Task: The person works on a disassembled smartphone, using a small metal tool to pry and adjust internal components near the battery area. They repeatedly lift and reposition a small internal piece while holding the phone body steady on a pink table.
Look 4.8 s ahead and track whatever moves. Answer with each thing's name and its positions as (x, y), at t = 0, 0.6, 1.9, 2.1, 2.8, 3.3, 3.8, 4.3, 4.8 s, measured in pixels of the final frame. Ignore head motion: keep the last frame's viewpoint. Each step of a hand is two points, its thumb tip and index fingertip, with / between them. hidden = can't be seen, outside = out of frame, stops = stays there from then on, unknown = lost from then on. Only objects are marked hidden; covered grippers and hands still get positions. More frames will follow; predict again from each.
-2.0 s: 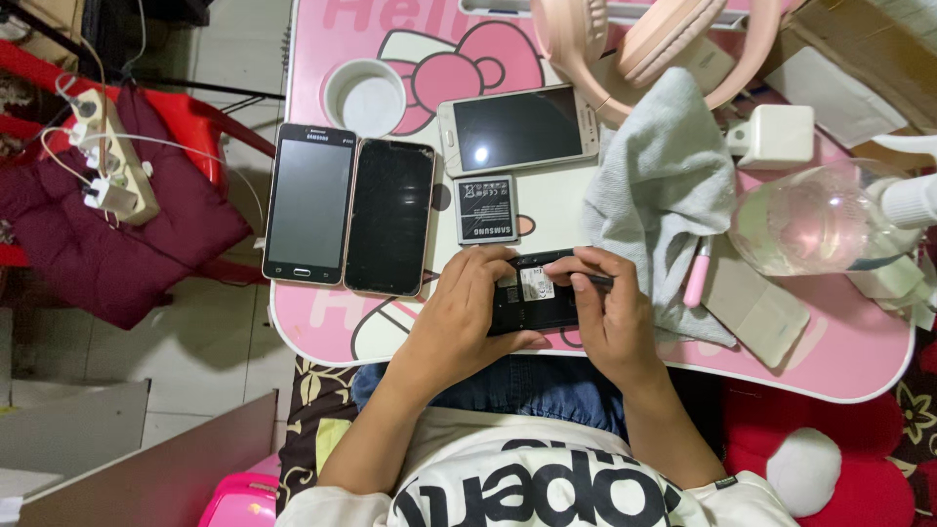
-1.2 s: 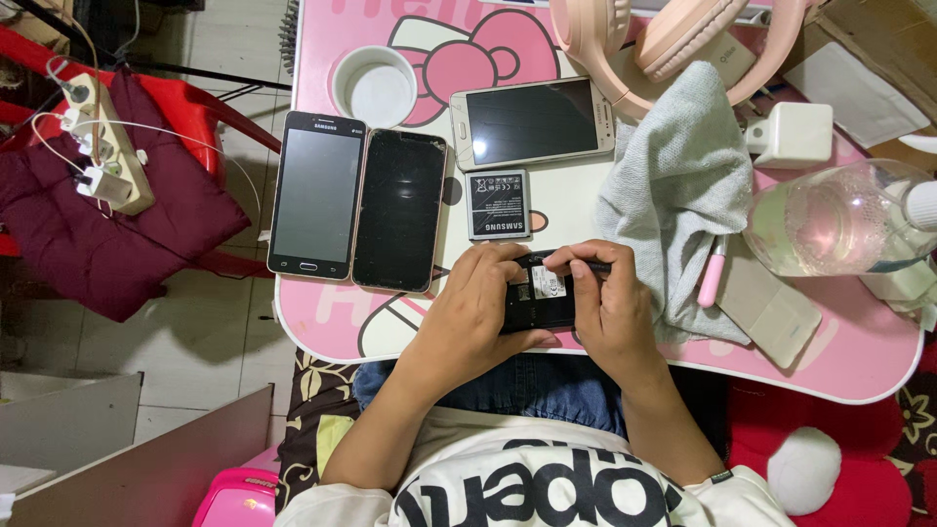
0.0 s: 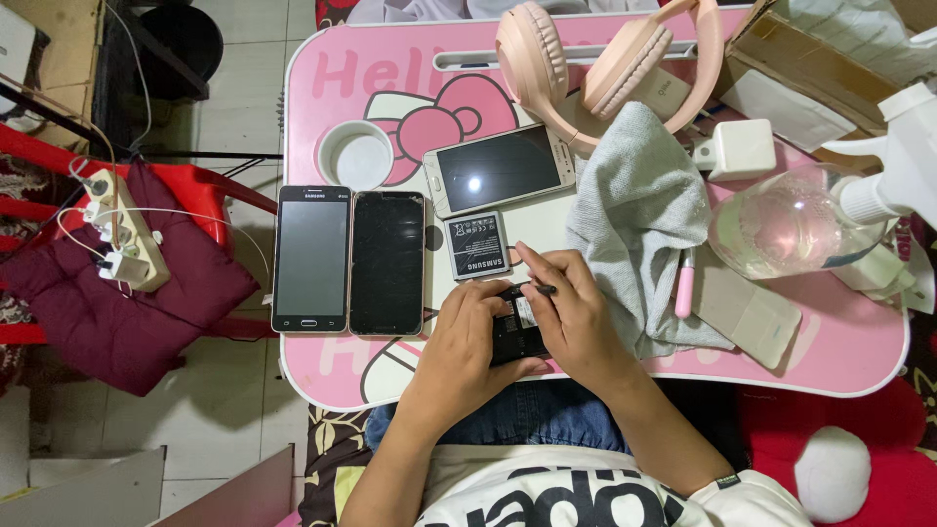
left hand: (540, 371)/(504, 307) (542, 370)/(507, 307) (521, 307)/(530, 289) (519, 303)/(526, 275) (524, 313)/(535, 283) (519, 309)/(527, 286) (525, 310)/(527, 295) (517, 309)/(524, 284) (518, 309)/(528, 278)
right hand: (527, 290)/(522, 244) (537, 284)/(530, 253) (525, 305)/(531, 280) (528, 301)/(524, 285) (521, 304)/(525, 293) (522, 306)/(528, 285) (514, 308)/(533, 297) (520, 305)/(521, 292) (516, 309)/(518, 298)

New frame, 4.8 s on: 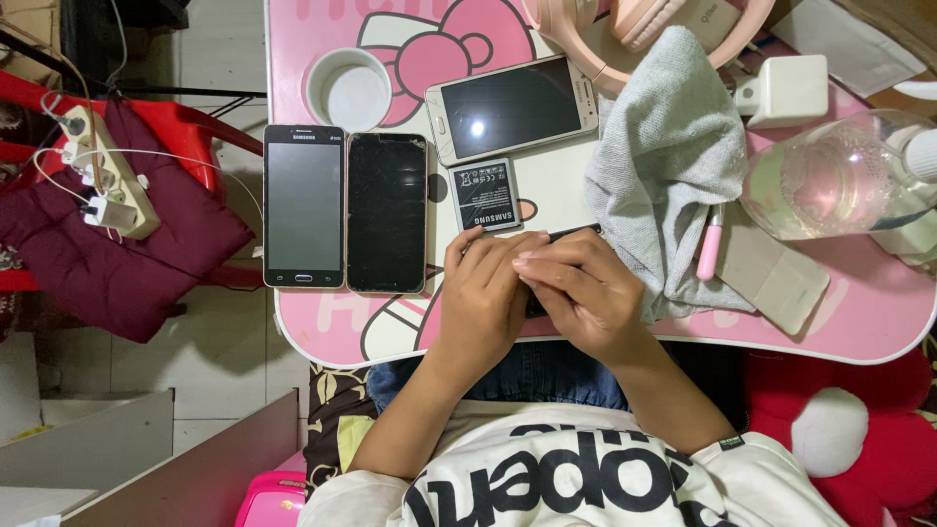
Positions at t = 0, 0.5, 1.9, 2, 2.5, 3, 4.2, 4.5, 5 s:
small metal pry tool: hidden hidden hidden hidden (556, 264) (553, 253) (584, 238) (574, 240) (568, 242)
left hand: (526, 272)/(539, 239) (531, 275)/(541, 247) (529, 273)/(537, 254) (529, 273)/(540, 252) (535, 273)/(544, 247) (539, 273)/(545, 251) (552, 333)/(509, 238) stops
right hand: (524, 273)/(527, 261) (536, 273)/(538, 256) (530, 276)/(533, 257) (530, 273)/(532, 258) (533, 272)/(562, 256) (531, 267)/(554, 258) (572, 238)/(573, 226) (563, 238)/(564, 229) (558, 240)/(558, 233)

